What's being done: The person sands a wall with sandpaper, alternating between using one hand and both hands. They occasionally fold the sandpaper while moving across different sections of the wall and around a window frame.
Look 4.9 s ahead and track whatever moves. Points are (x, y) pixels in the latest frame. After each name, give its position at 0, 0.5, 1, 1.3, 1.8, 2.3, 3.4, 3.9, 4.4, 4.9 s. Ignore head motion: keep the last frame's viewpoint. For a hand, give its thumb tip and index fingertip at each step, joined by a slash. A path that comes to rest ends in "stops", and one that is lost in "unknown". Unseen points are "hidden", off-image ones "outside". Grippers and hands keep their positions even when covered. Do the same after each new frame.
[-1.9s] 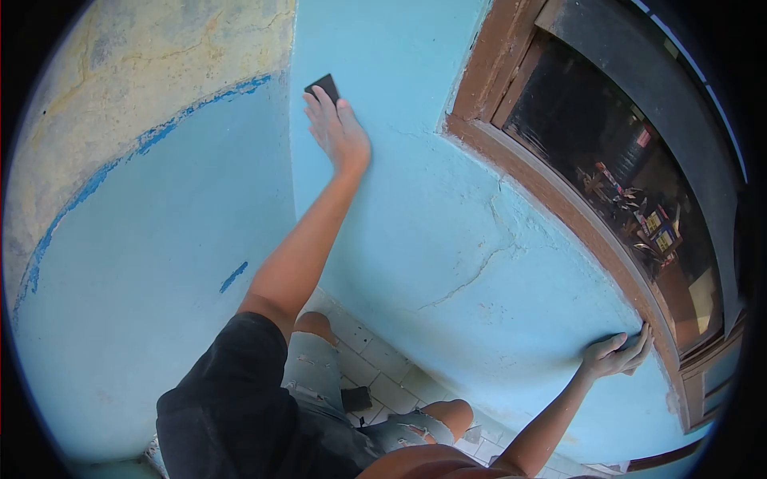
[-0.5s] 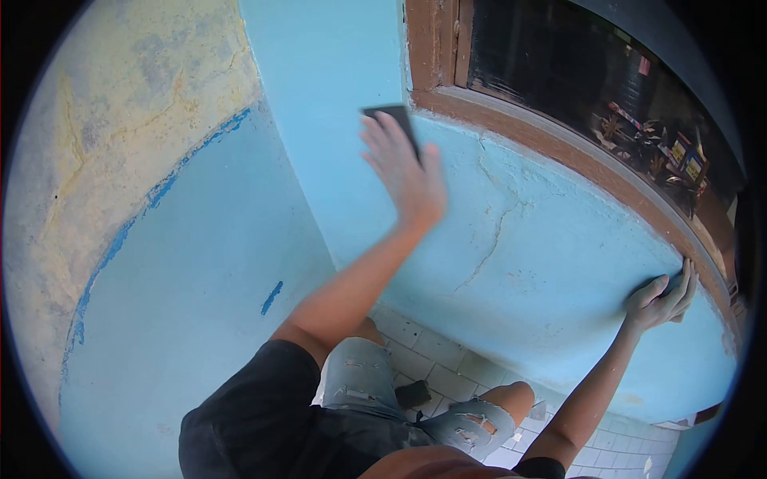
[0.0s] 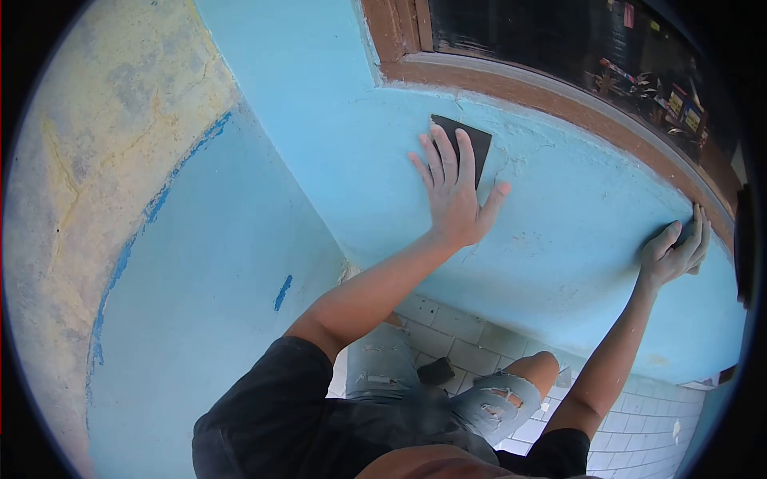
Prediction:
folded black sandpaper sheet: (461, 148) (465, 145) (429, 106) (532, 161) (513, 183) (478, 230) hidden hidden (517, 206) (519, 205)
left hand: (481, 167)/(423, 124) (493, 181)/(457, 129) (498, 147)/(451, 98) (528, 200)/(535, 154) (394, 58)/(354, 5) (375, 1)/outside unknown
right hand: (680, 222)/(697, 205) (679, 219)/(696, 204) (681, 224)/(697, 206) (672, 218)/(695, 207) (479, 199)/(511, 165) (462, 236)/(471, 209) unknown

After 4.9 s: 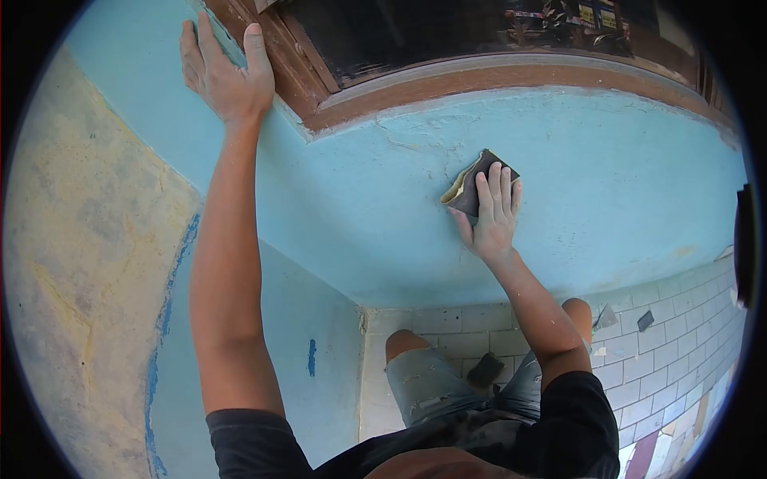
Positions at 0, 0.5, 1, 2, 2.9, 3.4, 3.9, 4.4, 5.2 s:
folded black sandpaper sheet: (479, 186) (412, 222) (428, 207) (398, 198) (422, 233) (450, 247) (457, 245) (485, 202) (500, 193)
left hand: (264, 25)/(212, 6) (244, 41)/(208, 16) (243, 44)/(209, 20) (242, 46)/(210, 22) (239, 57)/(218, 23) (249, 51)/(235, 19) (247, 50)/(236, 16) (247, 50)/(236, 16) (242, 52)/(228, 18)
right hand: (454, 206)/(479, 173) (418, 239)/(437, 212) (446, 199)/(465, 177) (409, 209)/(392, 186) (430, 245)/(402, 231) (447, 256)/(431, 238) (459, 255)/(440, 242) (461, 227)/(470, 192) unknown

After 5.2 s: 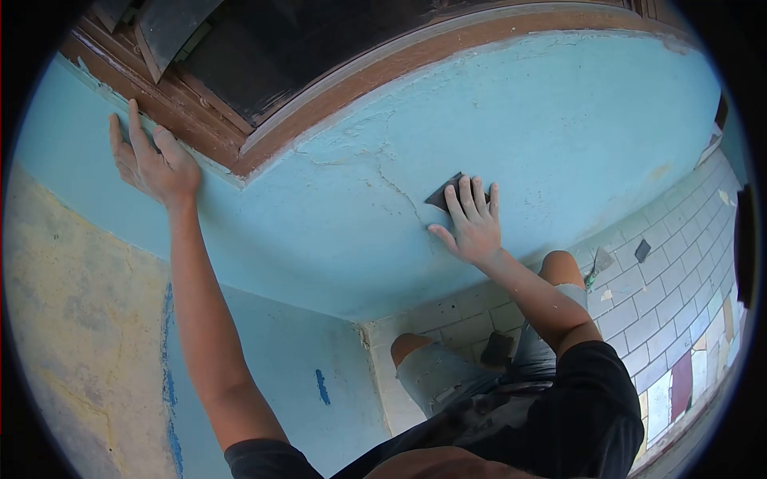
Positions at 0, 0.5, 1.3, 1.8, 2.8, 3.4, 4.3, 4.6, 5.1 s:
folded black sandpaper sheet: (444, 178) (451, 169) (444, 186) (442, 155) (438, 137) (482, 339) (468, 304) (487, 266) (483, 250)
left hand: (155, 125)/(133, 97) (157, 126)/(136, 100) (329, 141)/(305, 112) (329, 146)/(313, 118) (324, 149)/(310, 124) (332, 142)/(321, 121) (331, 142)/(309, 126) (470, 239)/(441, 199) (439, 241)/(457, 241)

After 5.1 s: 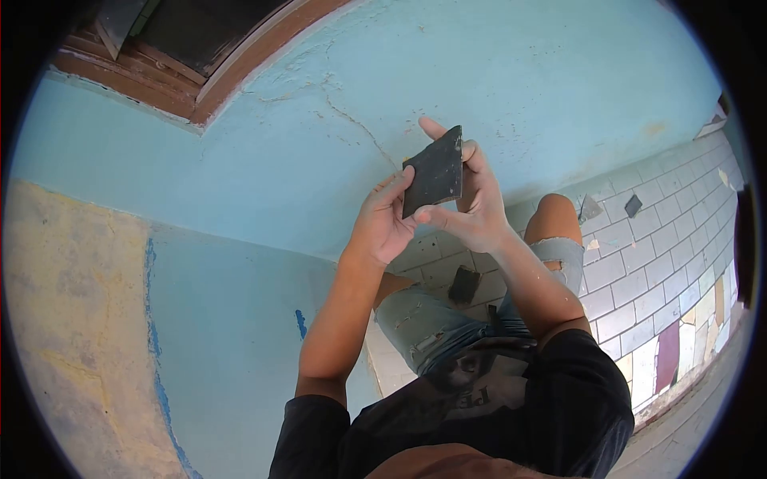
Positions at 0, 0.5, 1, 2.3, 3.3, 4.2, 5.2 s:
folded black sandpaper sheet: (434, 172) (409, 76) (381, 37) (370, 50) (423, 110) (446, 108) outside
left hand: (396, 168)/(415, 168) (277, 72)/(242, 49) (295, 76)/(252, 55) (291, 79)/(262, 58) (290, 80)/(257, 59) (290, 78)/(262, 56) (292, 79)/(265, 55)
right hand: (424, 204)/(446, 159) (392, 92)/(402, 62) (368, 68)/(370, 48) (351, 74)/(353, 49) (416, 129)/(412, 106) (435, 127)/(432, 105) (467, 9)/outside

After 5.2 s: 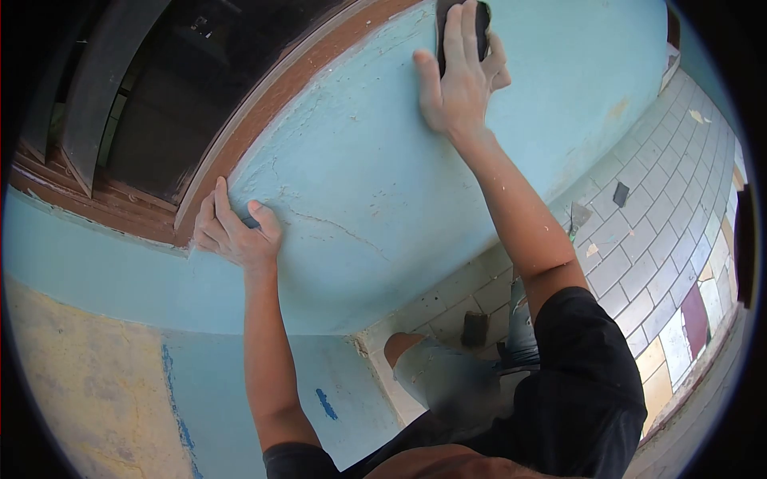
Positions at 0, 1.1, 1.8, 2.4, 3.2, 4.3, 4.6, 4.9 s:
folded black sandpaper sheet: (463, 36) (437, 54) (363, 163) (370, 191) (391, 214) (354, 118) (390, 159) (427, 199)
left hand: (250, 199)/(220, 180) (253, 202)/(222, 181) (255, 207)/(225, 184) (252, 206)/(224, 185) stops
right hand: (392, 78)/(431, 25) (398, 93)/(422, 35) (340, 210)/(355, 157) (355, 233)/(357, 184) (376, 243)/(377, 205) (330, 178)/(341, 120) (363, 203)/(373, 149) (402, 224)/(413, 182)

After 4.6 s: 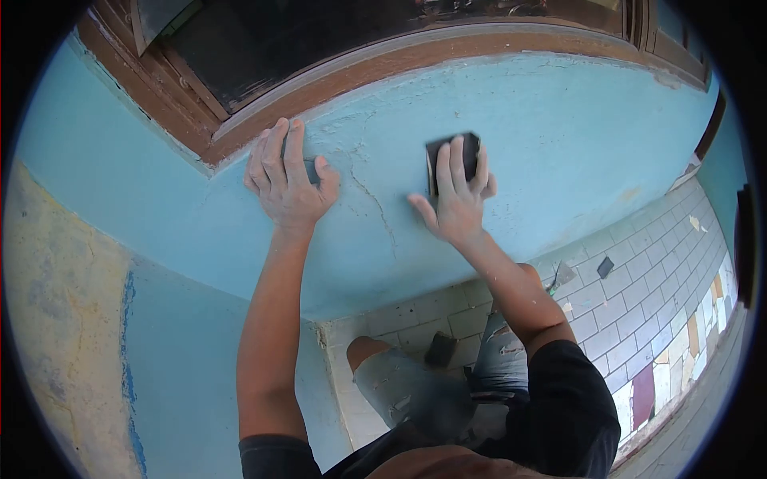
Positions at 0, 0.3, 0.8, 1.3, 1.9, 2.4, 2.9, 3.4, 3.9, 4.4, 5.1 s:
folded black sandpaper sheet: (454, 164) (461, 213) (463, 217) (453, 218) (464, 101) (431, 133) (399, 123) (354, 216) (344, 257) (314, 264) (260, 201)
left hand: (316, 154)/(296, 122) (318, 155)/(294, 121) (320, 155)/(297, 122) (320, 154)/(297, 122) (319, 156)/(297, 121) (318, 156)/(296, 120) (320, 161)/(297, 120) (389, 220)/(317, 183) (309, 260)/(308, 190) (298, 293)/(254, 242) (273, 162)/(224, 174)
right hand: (412, 195)/(444, 149) (429, 228)/(456, 193) (434, 232)/(462, 198) (425, 245)/(447, 210) (413, 145)/(456, 100) (390, 168)/(421, 120) (392, 140)/(387, 103) (379, 227)/(358, 159) (371, 259)/(353, 203) (370, 275)/(354, 270) (408, 83)/(422, 34)

